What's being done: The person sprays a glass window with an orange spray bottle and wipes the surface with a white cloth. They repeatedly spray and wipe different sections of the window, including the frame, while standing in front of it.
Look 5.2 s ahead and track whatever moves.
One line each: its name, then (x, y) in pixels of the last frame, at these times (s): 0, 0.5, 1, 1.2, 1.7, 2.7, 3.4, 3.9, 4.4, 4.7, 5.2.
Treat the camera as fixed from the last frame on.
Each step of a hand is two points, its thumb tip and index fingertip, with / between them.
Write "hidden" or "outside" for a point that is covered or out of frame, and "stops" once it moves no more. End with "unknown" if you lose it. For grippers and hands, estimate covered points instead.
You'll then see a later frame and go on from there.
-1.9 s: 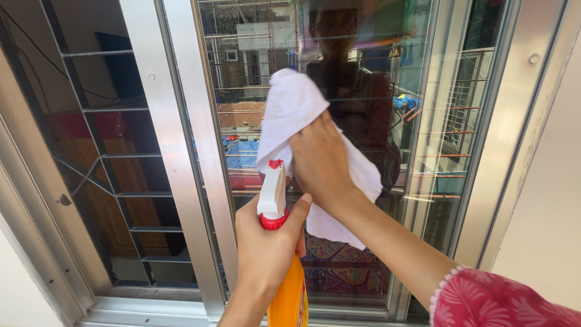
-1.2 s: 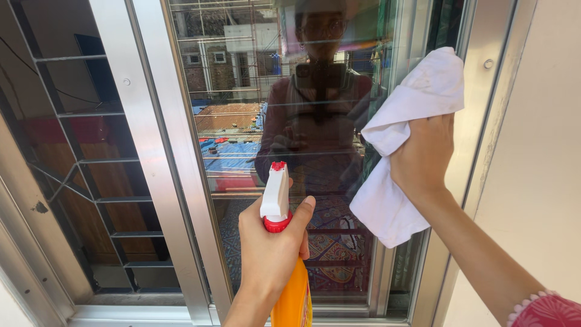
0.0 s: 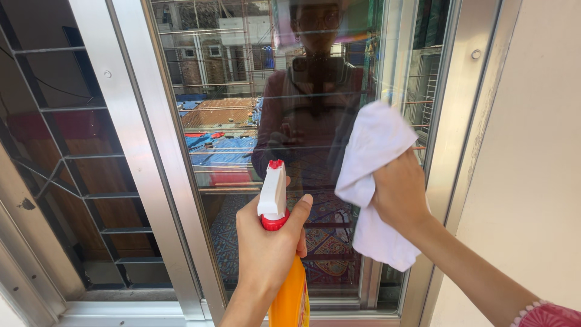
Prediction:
orange spray bottle: (282, 260) (285, 261) (296, 263) (297, 263) (301, 265) (306, 265) (285, 280) (230, 296) (221, 287) (224, 279) (220, 277)
white cloth: (377, 177) (392, 165) (380, 215) (394, 175) (381, 237) (397, 228) (377, 188) (312, 241) (307, 189) (297, 232) (294, 198)
left hand: (308, 198)/(291, 180) (313, 200)/(294, 180) (325, 199)/(305, 183) (326, 202)/(308, 183) (329, 207)/(312, 190) (336, 204)/(325, 197) (316, 220)/(303, 203) (258, 233)/(247, 212) (249, 225)/(238, 209) (251, 221)/(241, 204) (247, 218)/(239, 203)
right hand: (364, 175)/(364, 140) (372, 169)/(375, 133) (376, 211)/(364, 189) (382, 174)/(379, 137) (384, 229)/(366, 209) (401, 224)/(388, 197) (360, 185)/(362, 146) (316, 236)/(294, 220) (297, 182)/(287, 152) (299, 226)/(278, 207) (289, 188)/(276, 162)

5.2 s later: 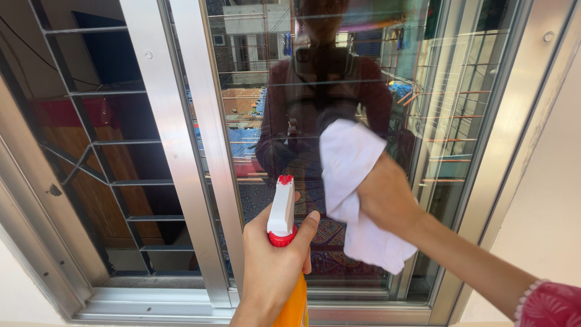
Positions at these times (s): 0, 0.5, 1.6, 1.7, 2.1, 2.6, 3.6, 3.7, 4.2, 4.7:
orange spray bottle: (289, 273) (280, 271) (266, 266) (268, 266) (267, 265) (263, 267) (258, 266) stops
white cloth: (356, 191) (375, 178) (332, 198) (334, 224) (349, 172) (329, 239) (341, 170) (333, 168) (315, 249) (288, 206)
left hand: (318, 210)/(300, 194) (310, 210)/(292, 193) (295, 211)/(281, 197) (298, 210)/(284, 194) (297, 207)/(284, 193) (292, 208)/(279, 193) (285, 207)/(274, 194) (284, 207)/(273, 194) (281, 212)/(271, 196) (281, 214)/(272, 200)
right hand: (349, 179)/(336, 151) (366, 178)/(357, 143) (333, 187)/(316, 163) (337, 220)/(317, 200) (338, 165)/(340, 124) (338, 234)/(317, 214) (342, 162)/(327, 132) (331, 161)/(317, 131) (322, 246)/(305, 227) (296, 200)/(278, 181)

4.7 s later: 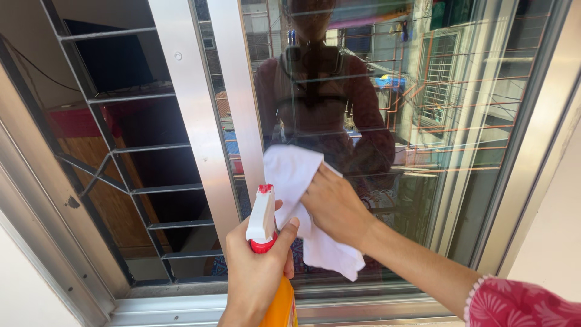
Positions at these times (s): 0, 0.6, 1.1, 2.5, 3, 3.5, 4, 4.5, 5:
orange spray bottle: (273, 277) (281, 274) (283, 272) (316, 261) (334, 253) (374, 252) (382, 259) (375, 270) (338, 283)
white cloth: (301, 207) (328, 167) (319, 257) (378, 210) (418, 219) (455, 190) (459, 193) (456, 195) (375, 266)
left hand: (298, 217)/(285, 203) (306, 212)/(291, 198) (304, 214)/(289, 200) (335, 215)/(319, 205) (354, 212)/(342, 201) (403, 226)/(391, 209) (411, 229)/(396, 213) (402, 228)/(383, 211) (359, 230)/(336, 208)
right hand: (310, 201)/(290, 182) (327, 163)/(312, 136) (324, 257)/(312, 244) (384, 213)/(377, 192) (423, 220)/(412, 203) (454, 197)/(451, 171) (454, 196)/(450, 171) (445, 199)/(444, 172) (385, 268)/(370, 253)

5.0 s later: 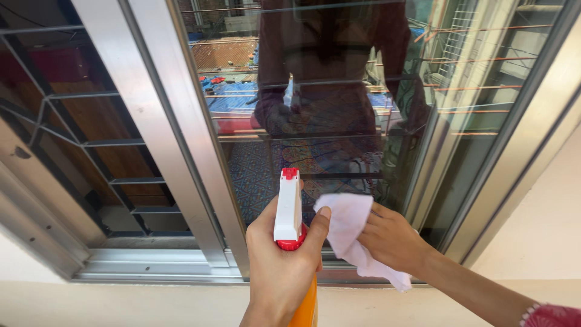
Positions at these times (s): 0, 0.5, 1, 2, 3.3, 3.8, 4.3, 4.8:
orange spray bottle: (298, 272) (270, 274) (257, 271) (244, 268) (224, 275) (247, 267) (282, 260) (312, 262)
white cloth: (354, 238) (357, 167) (357, 188) (316, 168) (311, 215) (358, 217) (434, 164) (431, 222)
left hand: (328, 210)/(305, 181) (297, 208)/(278, 182) (285, 200)/(263, 177) (269, 197)/(252, 176) (251, 212)/(236, 175) (274, 206)/(258, 170) (312, 202)/(292, 163) (344, 206)/(326, 160)
right hand: (365, 241)/(350, 225) (350, 164)/(342, 130) (367, 187)/(354, 157) (318, 166)/(302, 139) (320, 212)/(299, 197) (366, 212)/(347, 195) (437, 160)/(423, 133) (448, 222)/(422, 204)

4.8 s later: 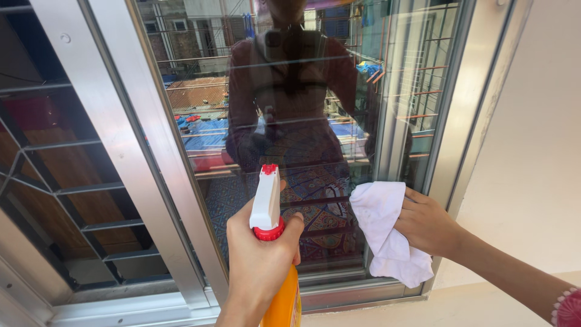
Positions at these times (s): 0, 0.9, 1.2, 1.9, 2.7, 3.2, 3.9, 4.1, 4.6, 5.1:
orange spray bottle: (278, 267) (297, 251) (295, 254) (298, 274) (279, 287) (268, 296) (285, 292) (283, 292) (312, 286) (323, 283)
white cloth: (386, 231) (367, 202) (388, 175) (378, 153) (353, 111) (278, 131) (341, 124) (300, 151) (410, 159) (400, 170)
left hand: (300, 216)/(285, 180) (322, 194)/(302, 165) (324, 193)/(300, 162) (328, 202)/(295, 165) (307, 208)/(276, 169) (295, 220)/(268, 178) (318, 215)/(285, 176) (315, 215)/(283, 180) (346, 214)/(314, 177) (359, 212)/(324, 173)
right hand: (400, 229)/(377, 216) (370, 197)/(352, 176) (389, 169)/(374, 141) (380, 140)/(355, 114) (354, 105)/(347, 49) (278, 126)/(253, 88) (335, 115)/(329, 58) (298, 145)/(277, 115) (399, 151)/(411, 100) (406, 160)/(387, 128)

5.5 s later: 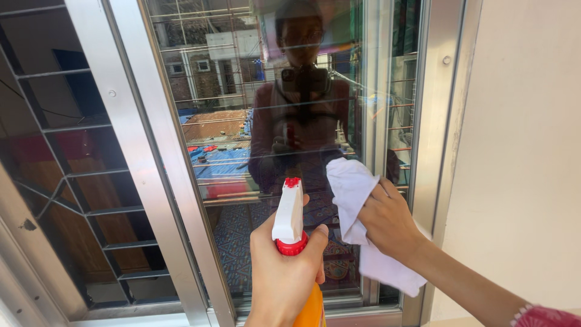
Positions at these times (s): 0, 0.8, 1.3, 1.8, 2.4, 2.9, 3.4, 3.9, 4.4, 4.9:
orange spray bottle: (300, 278) (303, 275) (317, 269) (320, 265) (317, 264) (315, 266) (289, 262) (274, 259) (252, 265) (241, 264)
white cloth: (361, 223) (382, 195) (384, 200) (387, 205) (384, 235) (377, 204) (353, 199) (350, 170) (328, 224) (301, 204)
left hand: (326, 224)/(309, 198) (329, 227)/(310, 199) (342, 220)/(323, 195) (345, 216)/(326, 192) (342, 216)/(325, 193) (339, 219)/(320, 194) (311, 214)/(294, 190) (294, 209)/(277, 187) (272, 214)/(255, 193) (259, 215)/(246, 193)
right hand: (365, 217)/(337, 197) (385, 184)/(360, 168) (391, 194)/(360, 171) (392, 201)/(365, 178) (393, 233)/(371, 209) (378, 200)/(366, 169) (346, 200)/(339, 163) (346, 167)/(339, 134) (333, 214)/(316, 194) (304, 197)/(291, 173)

